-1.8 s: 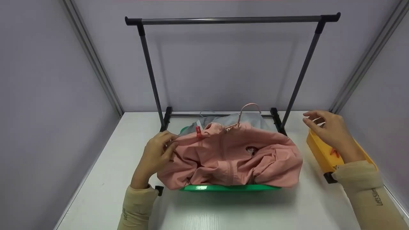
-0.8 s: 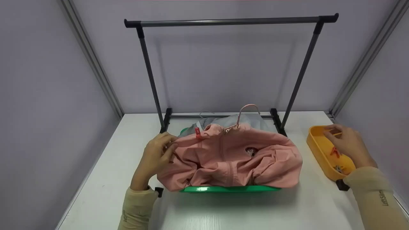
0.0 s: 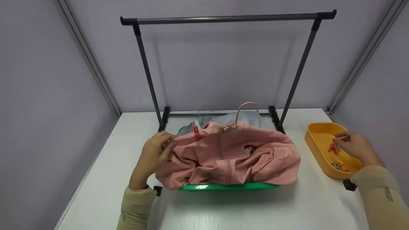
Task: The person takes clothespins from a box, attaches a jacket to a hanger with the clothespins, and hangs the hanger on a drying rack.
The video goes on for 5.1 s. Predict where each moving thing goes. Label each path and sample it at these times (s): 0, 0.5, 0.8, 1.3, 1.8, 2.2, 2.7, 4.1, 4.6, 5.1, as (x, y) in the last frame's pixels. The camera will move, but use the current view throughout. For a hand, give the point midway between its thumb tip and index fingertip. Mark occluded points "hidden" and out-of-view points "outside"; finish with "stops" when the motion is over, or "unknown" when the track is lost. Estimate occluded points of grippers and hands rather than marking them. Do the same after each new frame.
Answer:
red clothespin: (333, 148) (333, 148) (330, 150) (332, 149) (332, 150) (332, 150) (334, 143) (318, 126) (303, 127) (288, 127)
right hand: (334, 139) (327, 147) (323, 150) (329, 153) (329, 156) (330, 156) (335, 149) (317, 130) (308, 127) (293, 130)

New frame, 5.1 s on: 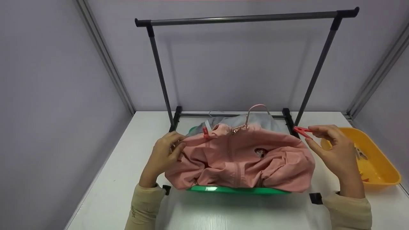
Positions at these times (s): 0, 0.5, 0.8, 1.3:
red clothespin: (302, 132) (287, 135) stops
right hand: (307, 135) (295, 137) (292, 139) (292, 136)

